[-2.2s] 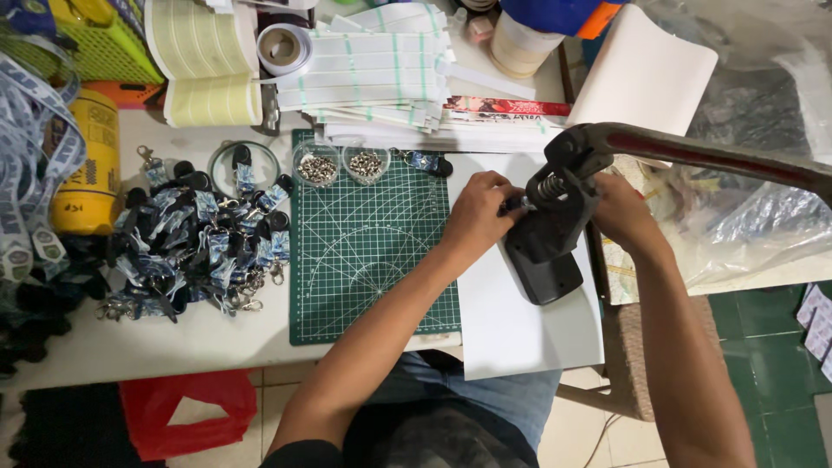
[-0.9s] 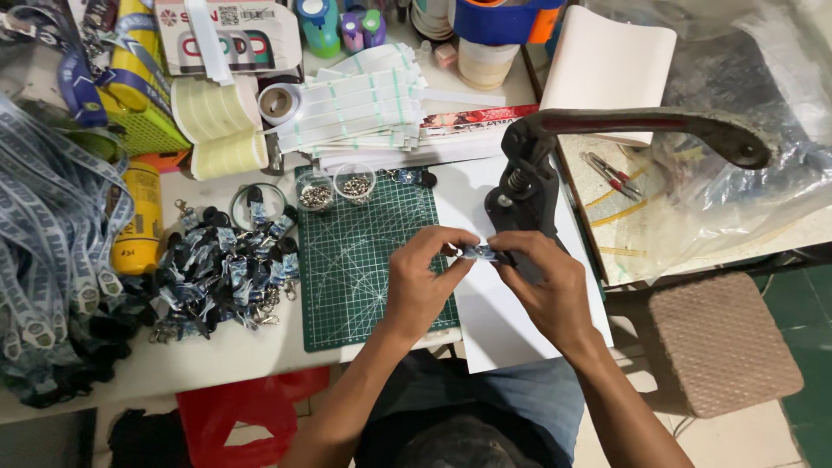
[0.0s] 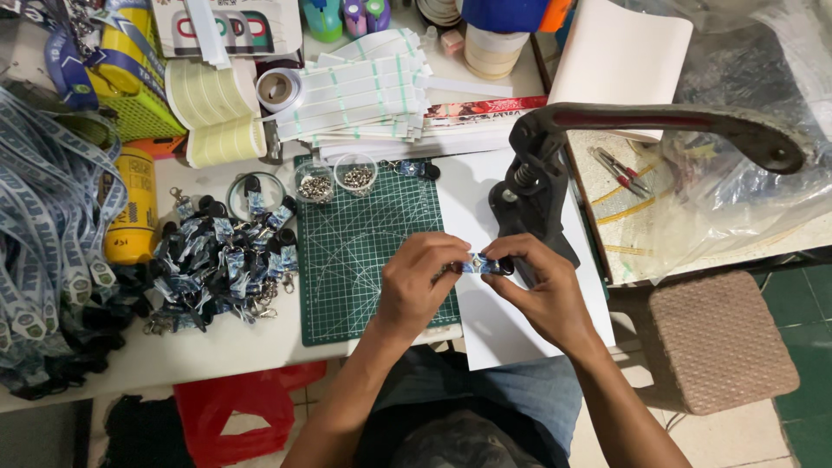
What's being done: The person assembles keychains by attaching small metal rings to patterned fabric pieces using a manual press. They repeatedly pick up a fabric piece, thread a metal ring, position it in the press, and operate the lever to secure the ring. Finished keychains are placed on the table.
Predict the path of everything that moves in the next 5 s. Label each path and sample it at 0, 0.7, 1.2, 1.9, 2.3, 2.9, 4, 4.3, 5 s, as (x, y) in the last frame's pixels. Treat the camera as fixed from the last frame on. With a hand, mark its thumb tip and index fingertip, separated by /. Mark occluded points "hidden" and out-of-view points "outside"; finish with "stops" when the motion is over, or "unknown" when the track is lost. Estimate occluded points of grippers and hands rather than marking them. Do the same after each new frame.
blue patterned fabric keychain with black buckle: (478, 265) (475, 260) (467, 261) (454, 270) (458, 270) (464, 270) (396, 159) stops
left hand: (468, 263)/(463, 254) (461, 262)/(466, 248) (456, 267)/(458, 251) (451, 278)/(451, 258) (453, 278)/(451, 262) (462, 280)/(460, 267) (299, 281)/(289, 272) (285, 270)/(264, 262) (279, 265)/(266, 259)
right hand: (487, 278)/(490, 256) (483, 269)/(486, 248) (478, 272)/(477, 249) (473, 285)/(475, 273) (474, 285)/(476, 275) (475, 279)/(479, 266) (435, 220)/(432, 197) (410, 286)/(397, 265) (398, 278)/(391, 261)

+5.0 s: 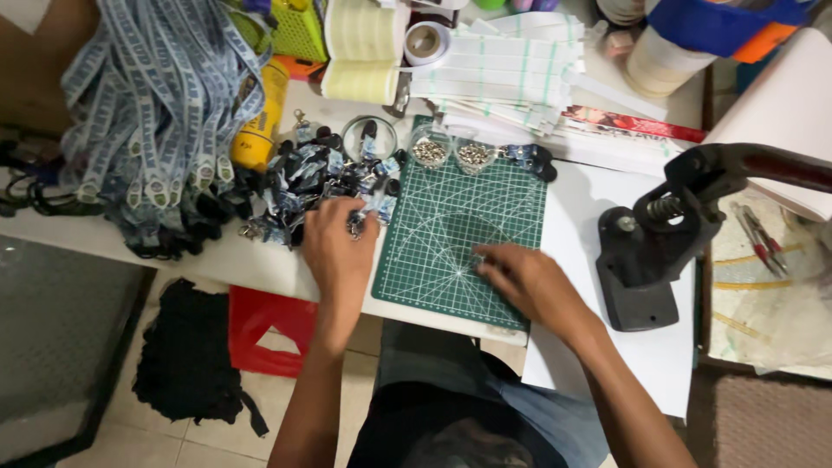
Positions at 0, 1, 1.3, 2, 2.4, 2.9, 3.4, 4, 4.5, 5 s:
blue patterned fabric keychain with black buckle: (358, 221) (427, 229) (421, 225) (428, 221) (443, 224) (459, 239) (472, 250) (476, 246) (465, 230) (456, 225)
left hand: (370, 218)/(361, 208) (425, 243)/(425, 234) (418, 240)/(419, 229) (420, 237)/(421, 226) (440, 239)/(440, 229) (456, 253)/(455, 236) (464, 258)/(465, 242) (470, 254)/(467, 240) (451, 238)/(450, 226) (447, 233)/(445, 222)
right hand: (481, 270)/(477, 251) (480, 141)/(485, 139) (445, 153)/(447, 149) (449, 126)/(451, 116) (470, 240)/(462, 233) (468, 249)/(472, 238) (475, 258)/(481, 239) (483, 251)/(484, 242) (474, 237)/(475, 213) (485, 148)/(492, 149)

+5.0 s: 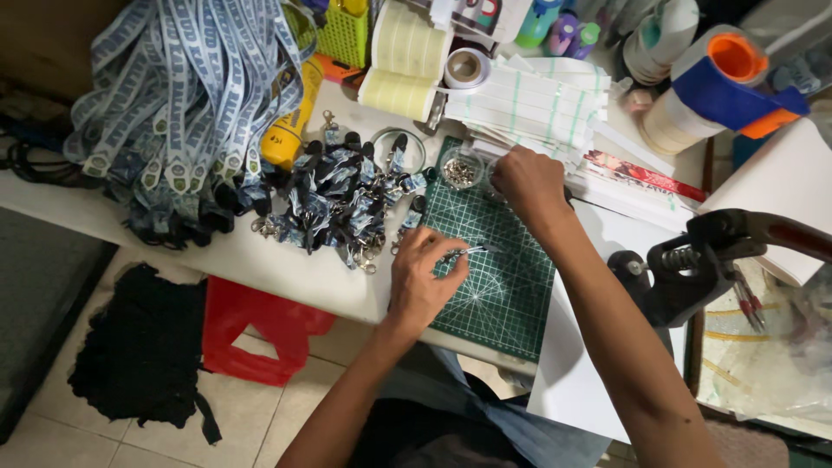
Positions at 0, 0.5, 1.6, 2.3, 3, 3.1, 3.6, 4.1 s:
blue patterned fabric keychain with black buckle: (473, 250) (472, 246) (508, 271) (513, 279) (538, 280) (542, 279) (547, 293) (586, 240)
left hand: (463, 257)/(463, 246) (459, 254)/(460, 237) (504, 278)/(509, 260) (504, 285)/(513, 266) (536, 289)/(537, 261) (537, 284)/(537, 259) (525, 262)/(538, 259) (572, 245)/(574, 234)
right hand: (498, 177)/(504, 179) (512, 163)/(514, 161) (518, 280)/(518, 268) (517, 284)/(521, 275) (542, 292)/(540, 281) (552, 290)/(542, 278) (571, 313)/(571, 292) (688, 311)/(699, 298)

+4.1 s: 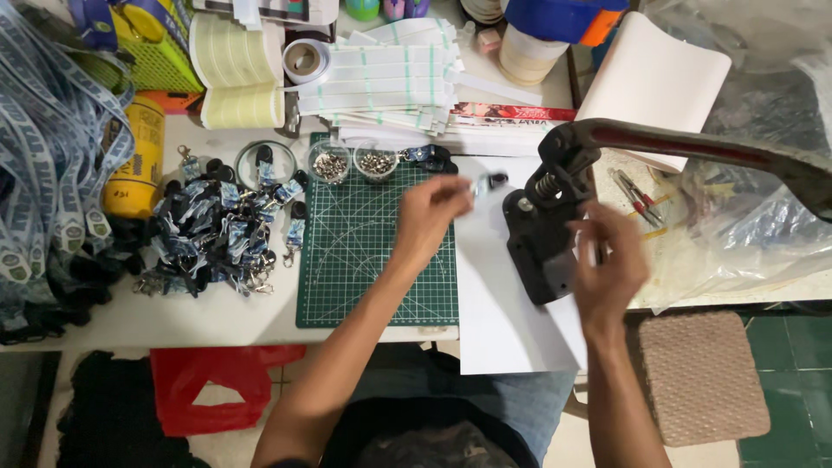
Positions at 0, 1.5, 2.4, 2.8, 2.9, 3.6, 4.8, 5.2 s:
blue patterned fabric keychain with black buckle: (480, 187) (529, 203) (523, 215) (527, 212) (527, 212) (527, 212) (515, 198) (476, 197)
black and red hand press lever: (702, 146) (702, 146) (673, 193) (648, 218) (649, 221) (682, 225) (683, 150) (669, 146)
left hand: (469, 196)/(471, 185) (530, 210)/(533, 194) (530, 219)/(528, 205) (550, 178)/(551, 155) (754, 222)/(760, 160) (806, 328)/(752, 307) (523, 206)/(515, 190) (473, 214)/(465, 192)
right hand: (582, 225)/(586, 209) (564, 206)/(562, 195) (649, 209)/(681, 217) (652, 229)/(667, 249) (663, 261)/(672, 265) (711, 345)/(716, 336) (651, 145)/(672, 150) (641, 143)/(671, 164)

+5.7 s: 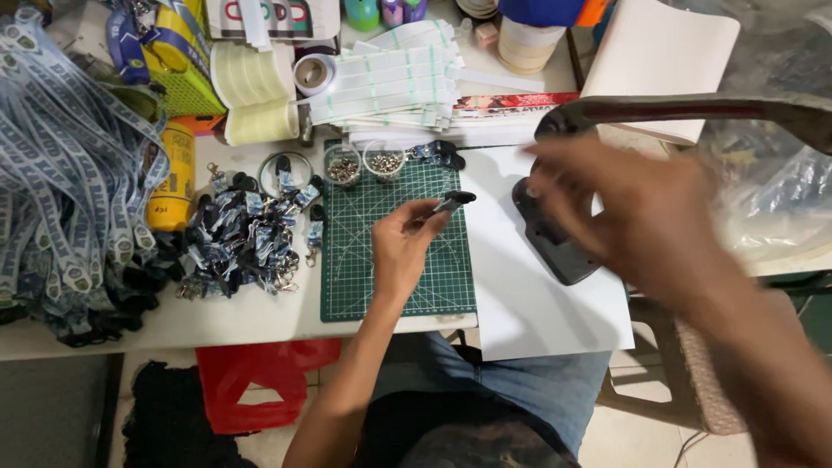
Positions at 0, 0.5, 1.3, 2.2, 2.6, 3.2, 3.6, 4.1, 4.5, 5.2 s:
blue patterned fabric keychain with black buckle: (446, 204) (456, 241) (447, 235) (406, 212) (417, 219) (428, 229) (430, 228) (434, 236) (439, 237) (430, 150)
left hand: (446, 219)/(440, 206) (442, 249)/(445, 246) (446, 250)/(439, 236) (403, 224)/(393, 201) (418, 229)/(414, 217) (421, 236)/(416, 225) (419, 237)/(417, 227) (427, 245)/(424, 236) (428, 243)/(425, 235) (422, 222)/(411, 195)
right hand: (544, 192)/(539, 161) (471, 243)/(458, 239) (458, 239)/(454, 240) (427, 215)/(428, 206) (430, 232)/(430, 219) (437, 242)/(434, 224) (434, 240)/(434, 226) (442, 249)/(439, 231) (438, 247)/(441, 237) (443, 161)/(445, 148)

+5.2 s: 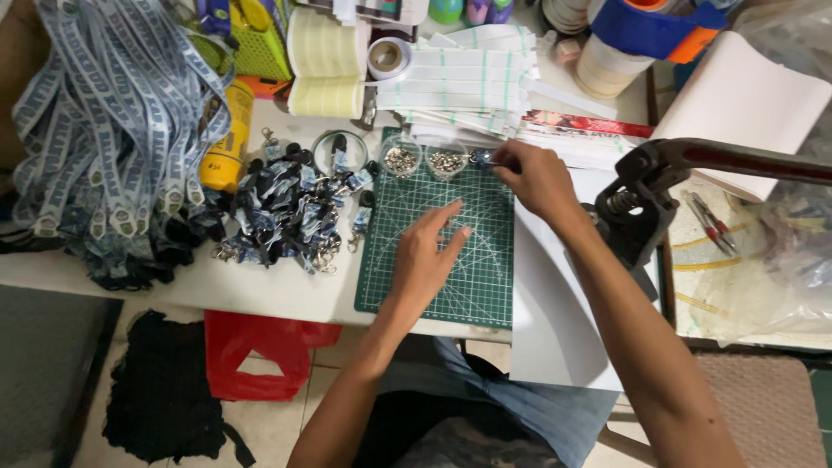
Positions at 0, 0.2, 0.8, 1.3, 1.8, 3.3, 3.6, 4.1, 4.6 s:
blue patterned fabric keychain with black buckle: (363, 217) (363, 217) (366, 211) (399, 239) (411, 241) (389, 215) (404, 216) (426, 220) (439, 228)
left hand: (469, 229)/(461, 201) (443, 250)/(438, 230) (376, 217)/(357, 195) (393, 231)/(402, 223) (413, 250)/(413, 233) (387, 228)/(384, 216) (401, 229)/(399, 219) (421, 237)/(419, 226) (430, 242)/(429, 231)
right hand: (496, 171)/(499, 159) (491, 159)/(495, 146) (475, 223)/(474, 209) (462, 174)/(463, 167) (451, 162)/(451, 162) (419, 164)/(412, 160) (424, 231)/(418, 226) (432, 236)/(432, 220) (442, 243)/(439, 234)

